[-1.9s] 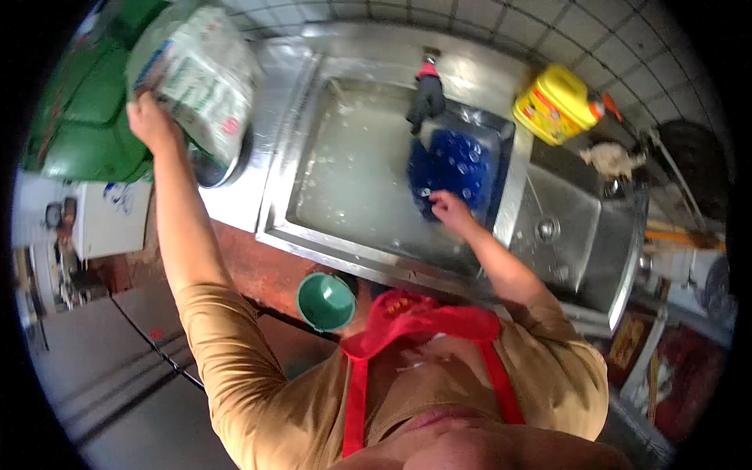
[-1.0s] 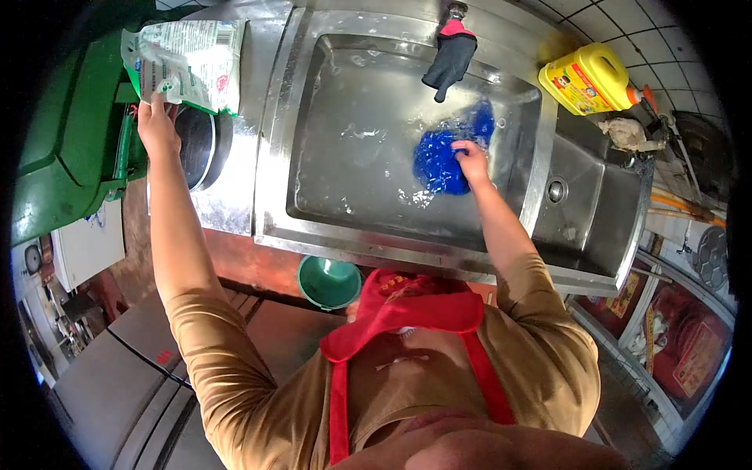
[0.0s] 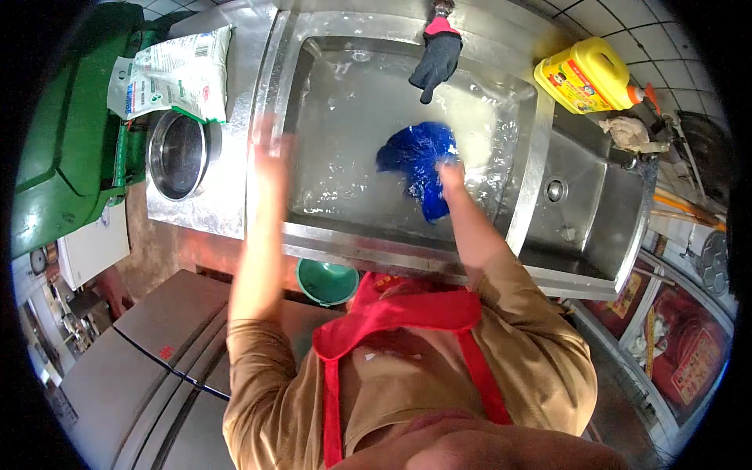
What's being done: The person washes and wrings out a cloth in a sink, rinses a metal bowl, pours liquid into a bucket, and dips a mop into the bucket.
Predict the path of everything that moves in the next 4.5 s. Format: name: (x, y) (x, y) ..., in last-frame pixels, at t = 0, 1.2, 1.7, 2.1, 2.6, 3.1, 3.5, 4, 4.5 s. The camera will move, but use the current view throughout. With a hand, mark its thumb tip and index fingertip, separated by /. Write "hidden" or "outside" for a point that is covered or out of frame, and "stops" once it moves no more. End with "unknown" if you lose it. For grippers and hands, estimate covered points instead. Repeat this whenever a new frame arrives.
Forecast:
blue cloth: (418, 162) (397, 175) (407, 151) (407, 168) (417, 181) (478, 201) (510, 197) (602, 157) (592, 141)
yellow detergent jug with orange pump: (584, 76) (584, 76) (584, 76) (584, 76) (584, 76) (583, 74) (580, 76) (570, 65) (564, 59)
left hand: (282, 138)/(263, 117) (366, 147)/(398, 147) (396, 161)/(387, 151) (389, 166)/(380, 163) (404, 163)/(425, 159) (490, 192)/(499, 188) (495, 165)/(527, 172) (625, 165)/(622, 164) (617, 162)/(617, 144)
right hand: (434, 165)/(437, 160) (406, 175)/(397, 156) (420, 150)/(428, 145) (426, 153)/(416, 151) (409, 174)/(410, 164) (645, 93)/(645, 81) (633, 84)/(636, 109) (631, 78)/(618, 81) (621, 67)/(607, 68)

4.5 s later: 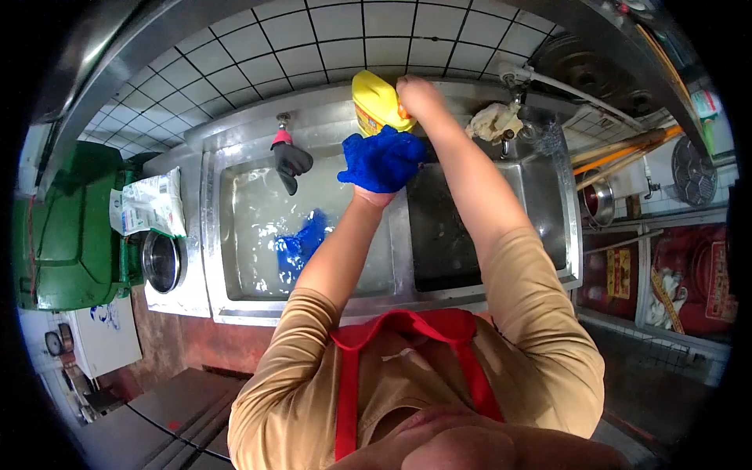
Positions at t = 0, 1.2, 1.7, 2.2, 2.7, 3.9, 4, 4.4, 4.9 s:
blue cloth: (382, 160) (318, 238) (282, 243) (282, 257) (285, 250) (301, 247) (312, 246) stops
left hand: (418, 159)/(414, 145) (285, 226)/(302, 216) (262, 232)/(273, 220) (264, 240)/(279, 233) (282, 247)/(289, 244) (292, 239)/(304, 239) (298, 242)/(309, 243) (294, 246)/(300, 248) (296, 232)/(303, 232)
right hand: (400, 78)/(401, 86) (340, 209)/(322, 211) (282, 246)/(282, 237) (281, 260)/(279, 238) (284, 246)/(282, 234) (288, 254)/(296, 243) (301, 234)/(312, 228) (315, 232)/(320, 227) (322, 227)/(323, 224)

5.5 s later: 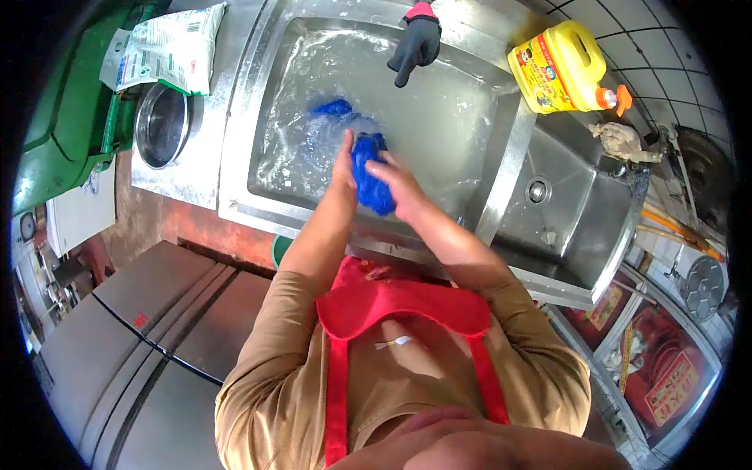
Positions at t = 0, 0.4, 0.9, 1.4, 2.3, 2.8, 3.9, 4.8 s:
blue cloth: (372, 173) (387, 153) (405, 159) (380, 178) (376, 174) (392, 149) (395, 155) (392, 160)
left hand: (355, 130)/(382, 140) (369, 141)/(385, 138) (386, 150)/(382, 145) (372, 133)/(389, 139) (365, 137)/(382, 143) (355, 139)/(347, 137) (372, 152)/(364, 156) (383, 163)/(367, 152)
right hand: (371, 161)/(366, 157) (388, 136)/(390, 140) (422, 139)/(428, 124) (371, 177)/(377, 161) (370, 164)/(375, 156) (431, 144)/(439, 131) (417, 156)/(416, 138) (420, 151)/(429, 141)

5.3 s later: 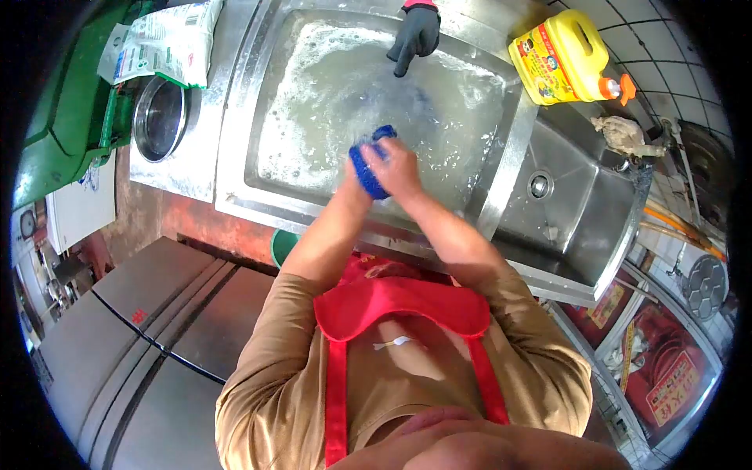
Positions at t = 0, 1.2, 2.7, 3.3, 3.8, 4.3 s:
blue cloth: (370, 164) (387, 161) (386, 157) (420, 126) (392, 143) (396, 149)
left hand: (372, 136)/(386, 136) (379, 140)/(381, 150) (395, 141)/(379, 140) (320, 125)/(323, 129) (356, 112)/(395, 121) (408, 167)/(415, 151)
right hand: (367, 150)/(375, 146) (397, 147)/(402, 135) (393, 171)/(400, 140) (454, 126)/(437, 116) (409, 146)/(409, 119) (410, 122)/(390, 116)

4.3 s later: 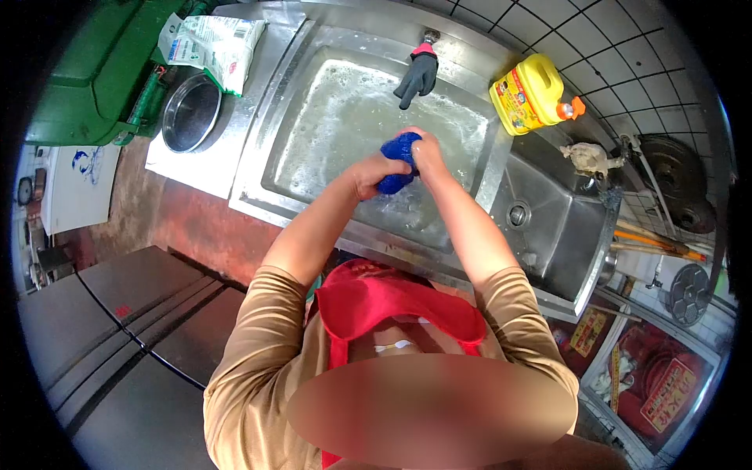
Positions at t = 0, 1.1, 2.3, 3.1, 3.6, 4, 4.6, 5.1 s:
blue cloth: (398, 162) (405, 153) (258, 150) (198, 114) stops
blue cloth: (394, 202) (394, 202) (394, 202) (359, 180) (381, 168) (401, 157) (462, 170) (583, 154)
left hand: (410, 168)/(414, 161) (416, 168)/(415, 161) (250, 154)/(253, 142) (303, 168)/(295, 152) (356, 173)/(348, 168) (377, 154)/(391, 156) (456, 168)/(456, 150) (560, 146)/(557, 133)
right hand: (411, 141)/(396, 136) (392, 135)/(398, 124) (386, 174)/(384, 173) (370, 179)/(376, 178) (392, 164)/(387, 166) (399, 140)/(391, 154) (491, 133)/(492, 119) (571, 85)/(561, 85)

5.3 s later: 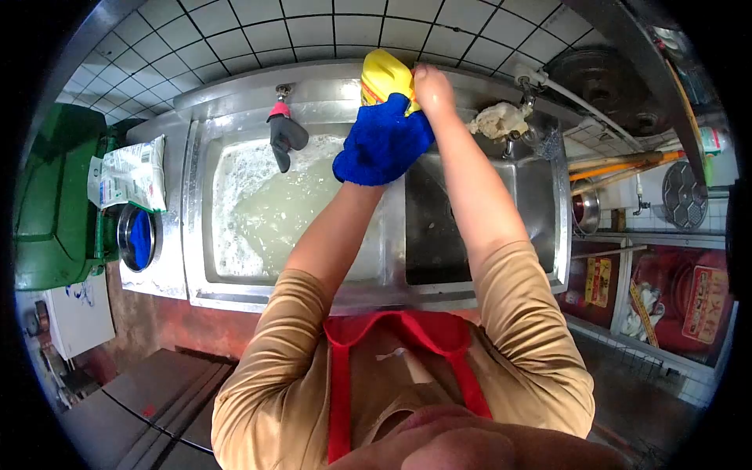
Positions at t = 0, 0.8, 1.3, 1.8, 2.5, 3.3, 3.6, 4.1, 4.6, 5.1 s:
blue cloth: (383, 142) (367, 151) (291, 218) (272, 224) (278, 212) (256, 232) (268, 231) (259, 237) (275, 228) (289, 226)
left hand: (418, 132)/(416, 124) (398, 146)/(397, 136) (302, 218)/(299, 209) (282, 225)/(277, 218) (256, 216)/(276, 221) (252, 212)/(270, 212) (253, 211)/(262, 209) (240, 214)/(260, 203) (259, 219)/(276, 208) (256, 220)/(272, 216)
right hand: (419, 67)/(417, 73) (429, 60)/(433, 60) (304, 245)/(314, 212) (282, 228)/(291, 216) (286, 180)/(284, 183) (255, 240)/(254, 222) (270, 223)/(270, 211) (265, 244)/(255, 227) (271, 218)/(268, 203) (306, 201)/(300, 200)

